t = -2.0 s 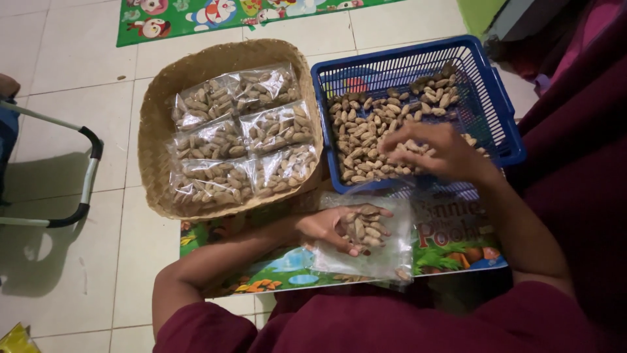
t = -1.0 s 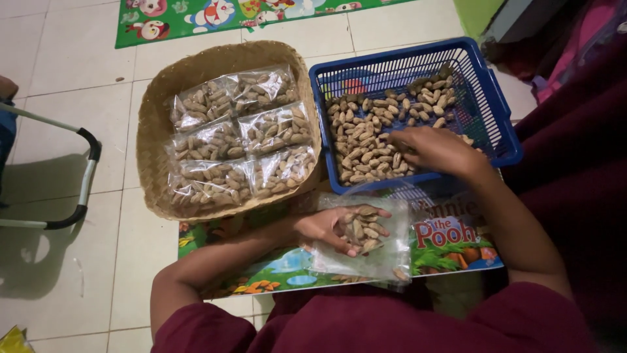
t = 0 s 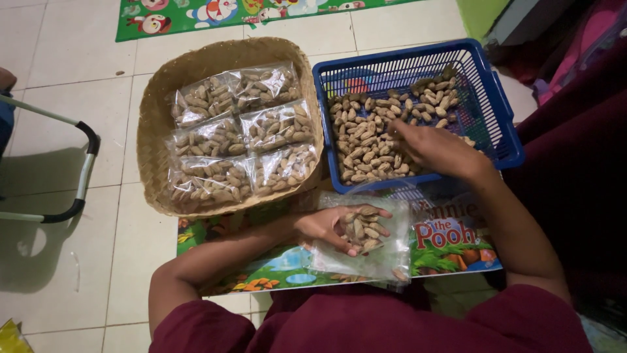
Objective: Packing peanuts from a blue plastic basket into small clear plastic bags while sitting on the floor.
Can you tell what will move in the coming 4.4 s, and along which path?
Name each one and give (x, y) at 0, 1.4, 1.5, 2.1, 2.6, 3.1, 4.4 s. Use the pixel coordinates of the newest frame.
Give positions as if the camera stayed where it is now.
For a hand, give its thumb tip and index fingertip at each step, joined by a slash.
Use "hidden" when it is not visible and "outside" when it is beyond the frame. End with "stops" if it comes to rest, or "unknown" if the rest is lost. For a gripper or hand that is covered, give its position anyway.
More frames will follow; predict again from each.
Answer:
clear plastic bag of peanuts: (363, 228) (368, 221) (366, 219) (350, 148) (371, 94) (369, 110) (362, 112)
left hand: (354, 254)/(387, 213) (358, 243)/(371, 223) (363, 248)/(370, 198) (355, 172)/(348, 110) (362, 129)/(352, 82) (356, 129)/(349, 106) (344, 126)/(345, 109)
right hand: (400, 146)/(392, 133) (384, 153)/(384, 147) (384, 149)/(384, 138) (386, 167)/(370, 127) (391, 102)/(400, 80) (368, 138)/(364, 102) (380, 131)/(373, 95)

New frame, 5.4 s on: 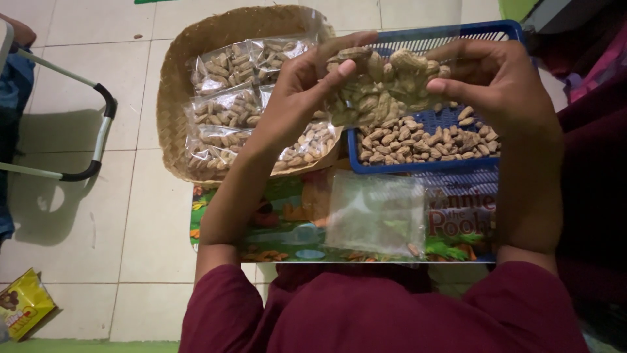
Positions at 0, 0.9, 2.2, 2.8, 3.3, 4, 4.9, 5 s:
clear plastic bag of peanuts: (388, 84) (390, 96) (387, 90) (387, 92) (388, 93) (388, 93) (390, 99) (390, 98)
left hand: (354, 72)/(369, 35) (350, 70)/(378, 45) (346, 66)/(372, 40) (347, 66)/(374, 41) (349, 70)/(375, 44) (345, 64)/(376, 43) (355, 76)/(383, 54) (355, 75)/(381, 53)
right hand: (432, 94)/(425, 62) (442, 85)/(419, 66) (435, 88)/(423, 72) (422, 124)/(414, 69) (414, 119)/(400, 71) (421, 115)/(414, 71) (406, 102)/(407, 83) (407, 102)/(408, 73)

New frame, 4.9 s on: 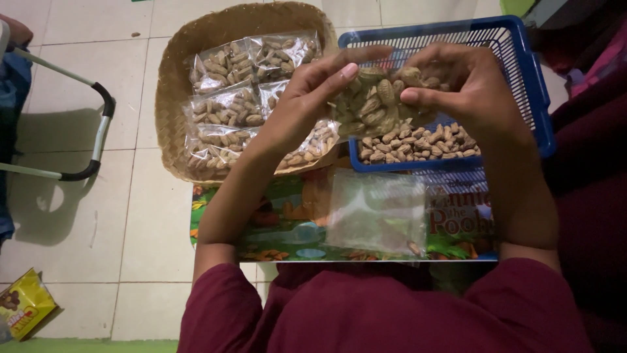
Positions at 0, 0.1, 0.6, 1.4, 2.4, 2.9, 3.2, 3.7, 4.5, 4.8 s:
clear plastic bag of peanuts: (390, 95) (390, 95) (392, 97) (394, 99) (395, 100) (396, 101) (396, 102) (394, 97) (385, 83) (381, 77)
left hand: (355, 73)/(383, 50) (355, 71)/(381, 49) (357, 72)/(386, 54) (370, 85)/(389, 53) (363, 102)/(390, 60) (376, 107)/(393, 62) (381, 123)/(394, 65) (380, 118)/(391, 58) (392, 117)/(388, 33) (394, 127)/(375, 25)
right hand: (406, 98)/(407, 79) (407, 98)/(408, 69) (398, 106)/outside (398, 106)/outside (399, 110)/outside (397, 112)/outside (398, 111)/outside (401, 107)/outside (460, 29)/(451, 19) (396, 139)/(392, 142)

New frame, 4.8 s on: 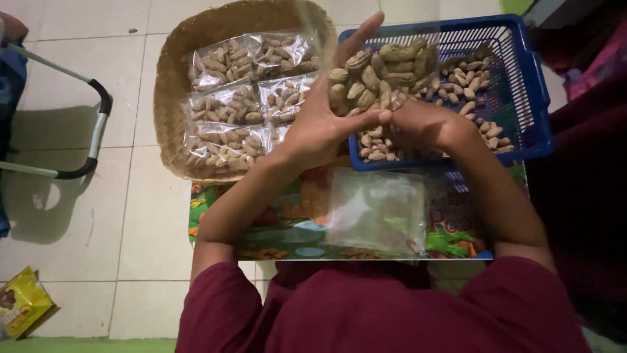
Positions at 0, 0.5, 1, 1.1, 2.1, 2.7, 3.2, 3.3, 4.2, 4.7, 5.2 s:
clear plastic bag of peanuts: (382, 75) (393, 93) (421, 127) (421, 124) (407, 94) (399, 97) (390, 92) (389, 90) (401, 98) (405, 109) (412, 105)
left hand: (395, 125)/(376, 21) (400, 142)/(398, 38) (386, 162)/(431, 96) (390, 162)/(433, 88) (395, 116)/(398, 81) (398, 120)/(393, 75) (396, 116)/(393, 73) (394, 111)/(392, 69) (364, 82)/(395, 66) (358, 79)/(392, 78) (353, 83)/(364, 85)
right hand: (396, 137)/(392, 140) (459, 69)/(456, 60) (463, 97)/(471, 83) (464, 92)/(473, 71) (425, 119)/(416, 83) (416, 121)/(413, 80) (425, 111)/(422, 76) (422, 114)/(420, 75) (438, 86)/(433, 70) (447, 83)/(435, 65) (463, 69)/(458, 79)

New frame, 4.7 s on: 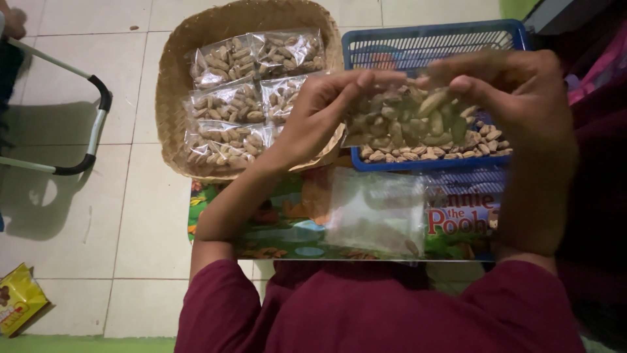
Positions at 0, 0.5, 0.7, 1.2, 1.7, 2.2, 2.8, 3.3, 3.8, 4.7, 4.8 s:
clear plastic bag of peanuts: (411, 113) (418, 109) (420, 107) (422, 116) (428, 96) (391, 69) (404, 85) (400, 93) (407, 91) (401, 86) (403, 87)
left hand: (366, 81)/(399, 81) (360, 85)/(372, 87) (355, 86)/(369, 84) (371, 109)/(373, 90) (368, 84)/(384, 66) (388, 106)/(383, 52) (387, 106)/(394, 71) (387, 127)/(383, 97) (388, 120)/(384, 97) (376, 97)/(372, 114) (377, 101)/(366, 121)
right hand: (453, 87)/(441, 70) (469, 74)/(464, 83) (477, 70)/(470, 76) (541, 81)/(480, 98) (456, 125)/(475, 78) (420, 98)/(439, 64) (428, 109)/(431, 54) (418, 114)/(428, 73) (420, 125)/(422, 87) (432, 86)/(430, 65) (433, 85)/(435, 69)

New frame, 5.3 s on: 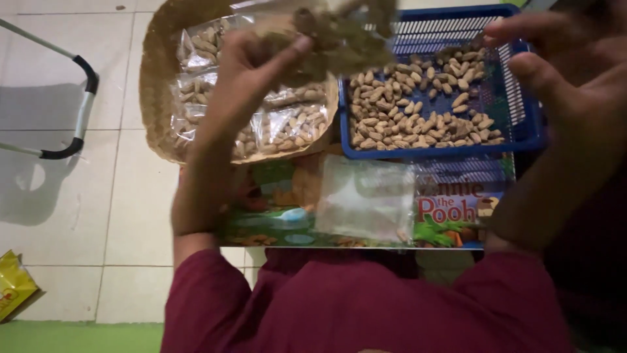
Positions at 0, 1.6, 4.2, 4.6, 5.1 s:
clear plastic bag of peanuts: (318, 37) (302, 121) (307, 133) stops
left hand: (306, 51)/(308, 64) (280, 129)/(283, 108) unknown
right hand: (514, 67)/(546, 6) (476, 248)/(440, 191) unknown

